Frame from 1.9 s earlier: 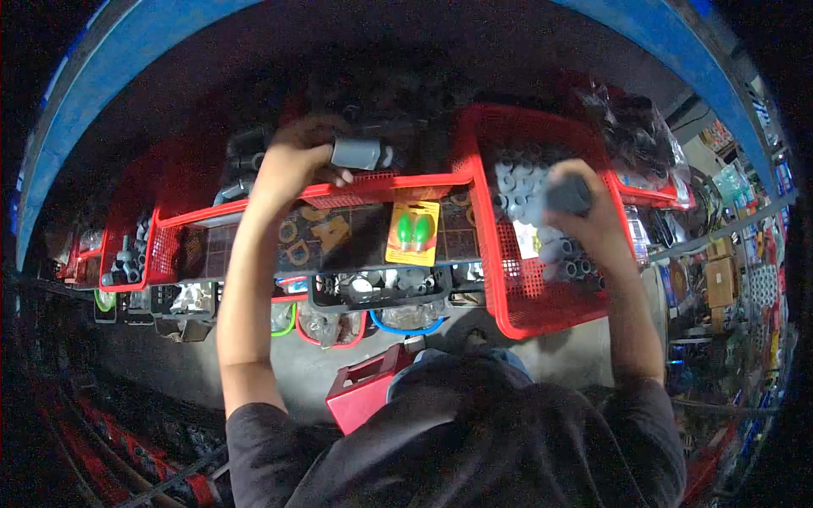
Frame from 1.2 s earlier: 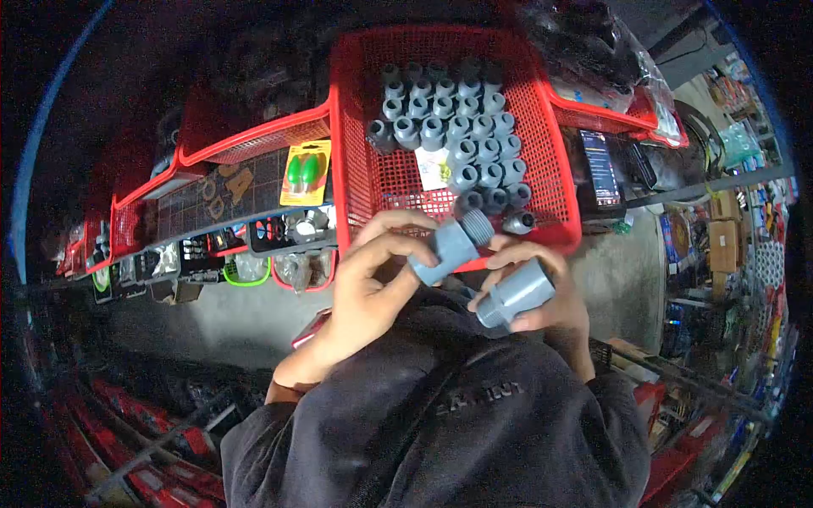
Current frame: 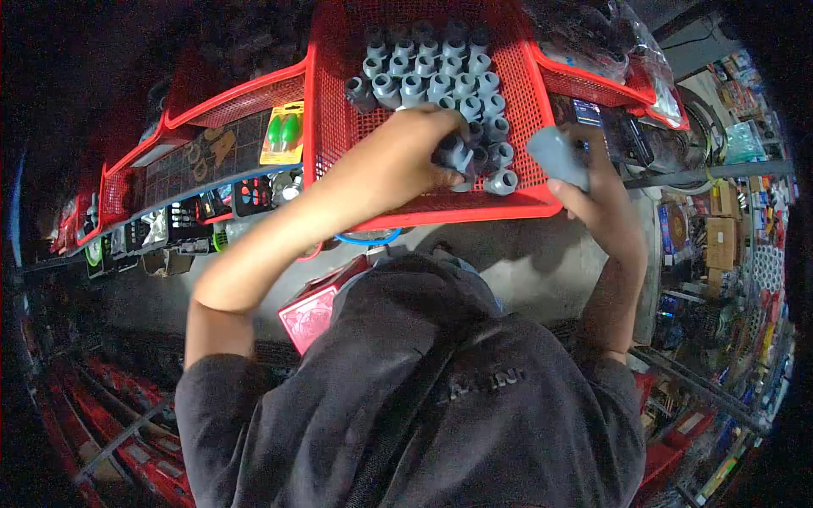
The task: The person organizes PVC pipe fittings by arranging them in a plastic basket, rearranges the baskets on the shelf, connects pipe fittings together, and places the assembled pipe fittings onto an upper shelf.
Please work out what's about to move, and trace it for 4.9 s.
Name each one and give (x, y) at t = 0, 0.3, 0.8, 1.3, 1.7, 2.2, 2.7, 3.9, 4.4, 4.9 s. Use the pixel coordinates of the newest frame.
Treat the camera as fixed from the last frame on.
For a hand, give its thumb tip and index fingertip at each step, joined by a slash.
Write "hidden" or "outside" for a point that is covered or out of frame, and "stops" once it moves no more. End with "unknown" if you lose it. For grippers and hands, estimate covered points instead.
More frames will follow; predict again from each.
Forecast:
gray threaded PVC adapter: (459, 155) (459, 167) (445, 186) stops
gray threaded PVC adapter: (559, 157) (503, 161) (492, 183) (483, 178) (480, 184) stops
left hand: (449, 179)/(459, 133) (453, 194)/(472, 157) (438, 195)/(450, 180) (452, 194)/(466, 157) (443, 190)/(442, 179) (450, 183)/(446, 177) (260, 61)/(260, 78) (229, 85)/(234, 73) (227, 82)/(231, 65) (159, 103)/(152, 92)
right hand: (552, 173)/(566, 145) (512, 180)/(509, 148) (509, 196)/(503, 168) (494, 189)/(483, 150) (482, 189)/(476, 164) (485, 195)/(483, 174) (457, 107)/(457, 88) (267, 76)/(270, 62) (278, 85)/(285, 75) (281, 89)/(289, 77)

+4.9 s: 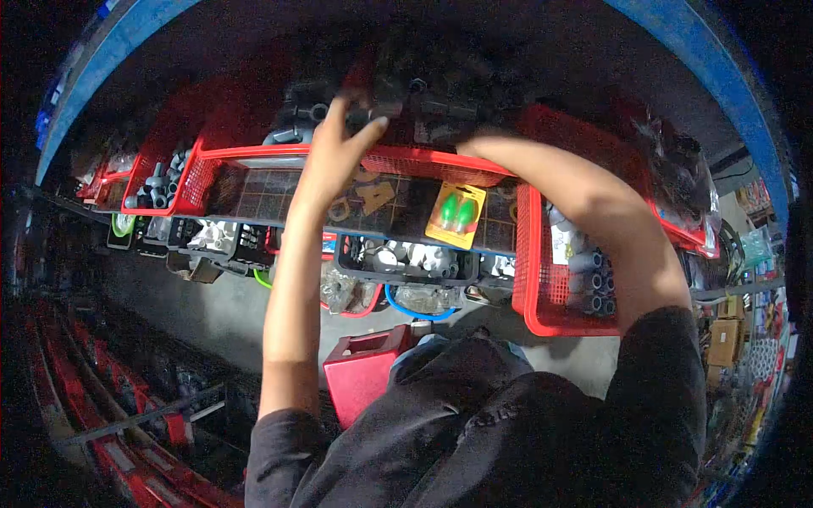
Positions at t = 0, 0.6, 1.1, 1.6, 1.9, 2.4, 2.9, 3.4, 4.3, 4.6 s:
gray threaded PVC adapter: (360, 118) (369, 231) (367, 235) (407, 222) (552, 206) (589, 219) (555, 234) (553, 236) (602, 275) (619, 241)
gray threaded PVC adapter: hidden hidden hidden (493, 157) (599, 235) (606, 253) (569, 273) (565, 275) (592, 317) (598, 298)
gray threaded PVC adapter: hidden hidden (447, 138) (525, 123) (631, 221) (656, 250) (598, 232) (586, 238) hidden hidden
left hand: (381, 122)/(363, 100) (374, 263)/(351, 237) (372, 266)/(349, 240) (415, 248)/(390, 229) (573, 246)/(536, 208) (593, 252)/(576, 220) (556, 270)/(541, 238) (554, 274)/(543, 242) (585, 313)/(589, 282) (591, 292)/(600, 235)
right hand: (444, 161)/(444, 148) (443, 158)/(437, 146) (453, 164)/(439, 147) (512, 148)/(504, 112) (603, 255)/(616, 207) (672, 239)/(652, 220) (598, 233)/(598, 207) (586, 242)/(586, 222) (599, 298)/(588, 262) (615, 264)/(610, 228)

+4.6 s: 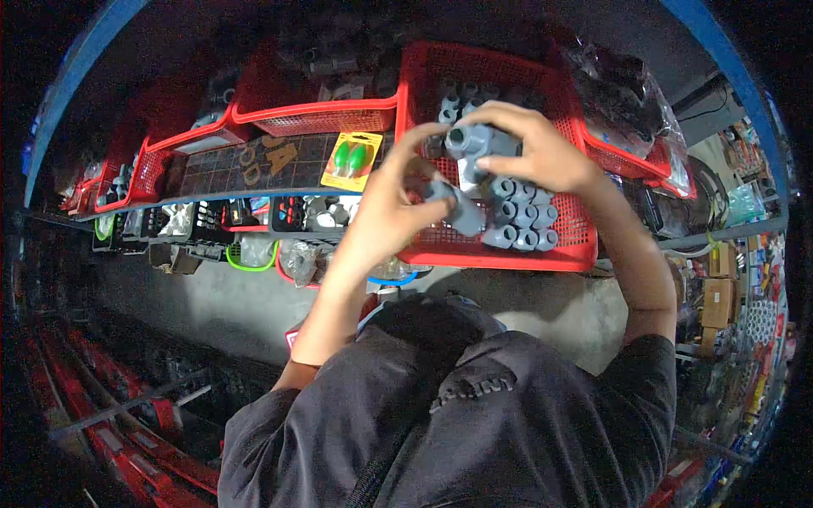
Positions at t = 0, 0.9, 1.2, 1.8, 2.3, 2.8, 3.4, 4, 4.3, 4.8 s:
gray threaded PVC adapter: (480, 141) (460, 159) stops
gray threaded PVC adapter: (455, 208) (443, 147) (458, 158) (432, 154) stops
left hand: (446, 203)/(442, 134) (437, 152)/(441, 148) (443, 149)/(444, 134) (319, 154)/(313, 168) (272, 144)/(271, 149) (290, 100)/(289, 95) (303, 100)/(301, 95) (313, 85)/(314, 87) (314, 63)/(320, 71) (313, 65)/(318, 66)
right hand: (480, 168)/(465, 128) (491, 175)/(497, 151) (557, 342)/(554, 330) (523, 341)/(516, 330) (539, 344)/(533, 336) (346, 76)/(344, 68) (340, 103)/(330, 71) (347, 104)/(335, 91) (330, 109)/(321, 80) (306, 96)/(311, 63)

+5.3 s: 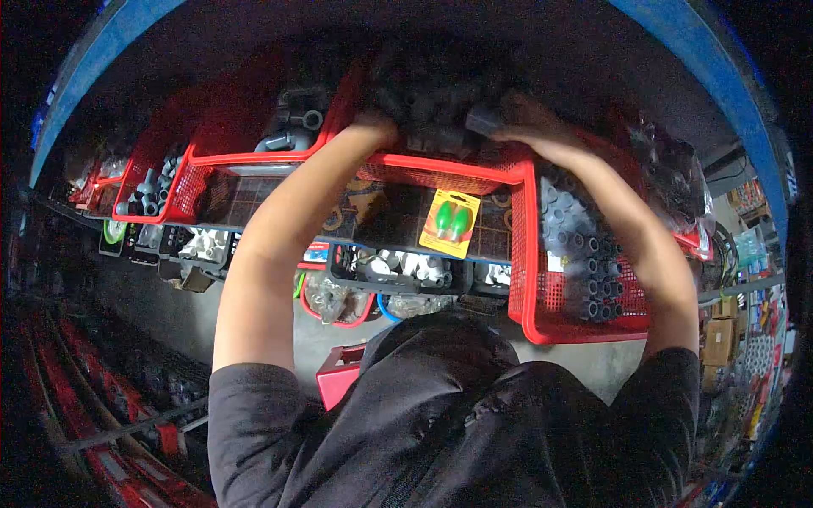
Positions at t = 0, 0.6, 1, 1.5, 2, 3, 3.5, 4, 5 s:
gray threaded PVC adapter: hidden (376, 92) (464, 123) (611, 313) (611, 307) (598, 290) (565, 262) (545, 253) hidden
gray PVC reducer fitting: (486, 122) (581, 170) (643, 200) (633, 324) (641, 313) (641, 314) (652, 312) (634, 321) (607, 214)
left hand: (404, 114)/(402, 106) (381, 96)/(376, 95) (446, 99)/(437, 95) (603, 312)/(598, 305) (607, 336)/(624, 315) (607, 312)/(606, 278) (565, 270)/(569, 240) (545, 249)/(548, 243) (565, 259)/(563, 237)
right hand: (488, 144)/(489, 104) (587, 179)/(584, 171) (654, 218)/(642, 189) (643, 347)/(631, 301) (651, 332)/(642, 298) (652, 335)/(642, 295) (651, 329)/(658, 297) (630, 337)/(643, 304) (608, 229)/(611, 205)

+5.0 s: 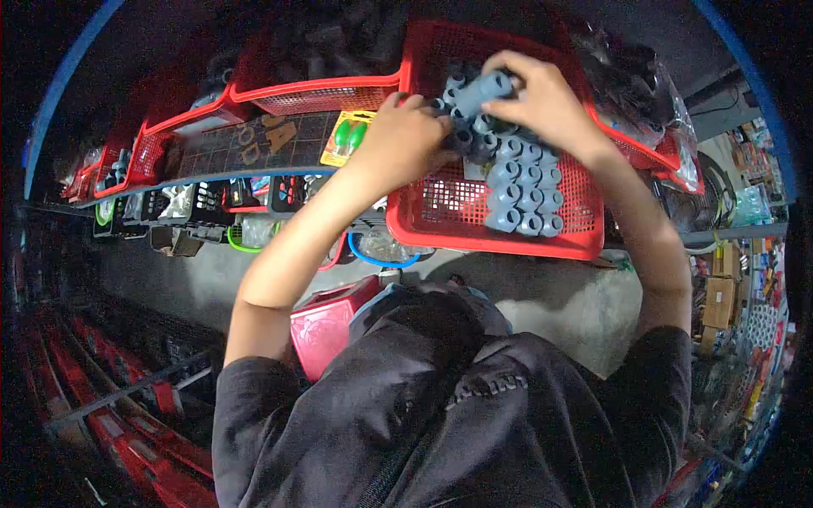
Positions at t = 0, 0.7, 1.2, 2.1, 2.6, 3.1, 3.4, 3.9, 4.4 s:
gray PVC reducer fitting: (483, 91) (437, 62) (441, 44) hidden hidden hidden hidden hidden hidden
gray PVC reducer fitting: hidden hidden hidden hidden (317, 26) (436, 61) (437, 71) (439, 77) (428, 78)
left hand: (447, 153)/(441, 129) (370, 165)/(356, 157) (298, 119)/(285, 98) (299, 65)/(303, 59) (253, 71)/(255, 66) (385, 58)/(380, 45) (416, 72)/(401, 58) (417, 71)/(415, 51) (419, 70)/(411, 55)
right hand: (487, 108)/(488, 81) (431, 78)/(428, 49) (419, 54)/(421, 35) (321, 73)/(314, 58) (331, 20)/(331, 2) (450, 59)/(452, 41) (431, 72)/(424, 57) (438, 87)/(428, 70) (437, 83)/(422, 72)

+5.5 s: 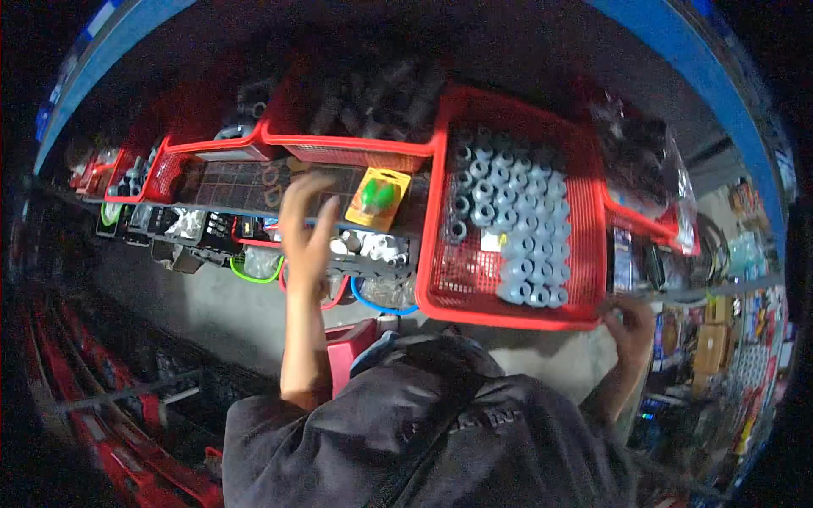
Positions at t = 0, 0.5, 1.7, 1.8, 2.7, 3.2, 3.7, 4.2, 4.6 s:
long gray PVC fitting: hidden hidden hidden hidden hidden hidden (353, 132) (352, 92) (354, 109)
left hand: (334, 202)/(328, 183) (335, 245)/(333, 236) (327, 124)/(323, 113) (329, 125)/(318, 124) (347, 146)/(337, 152) (348, 149)/(340, 152) (330, 144)/(332, 140) (306, 89)/(315, 97) (315, 111)/(318, 104)
right hand: (604, 315)/(605, 301) (550, 388)/(535, 371) (501, 257)/(497, 229) (437, 172)/(437, 158) (386, 143)/(384, 137) (389, 159)/(377, 151) (389, 150)/(381, 140) (387, 100)/(378, 92) (392, 110)/(382, 94)

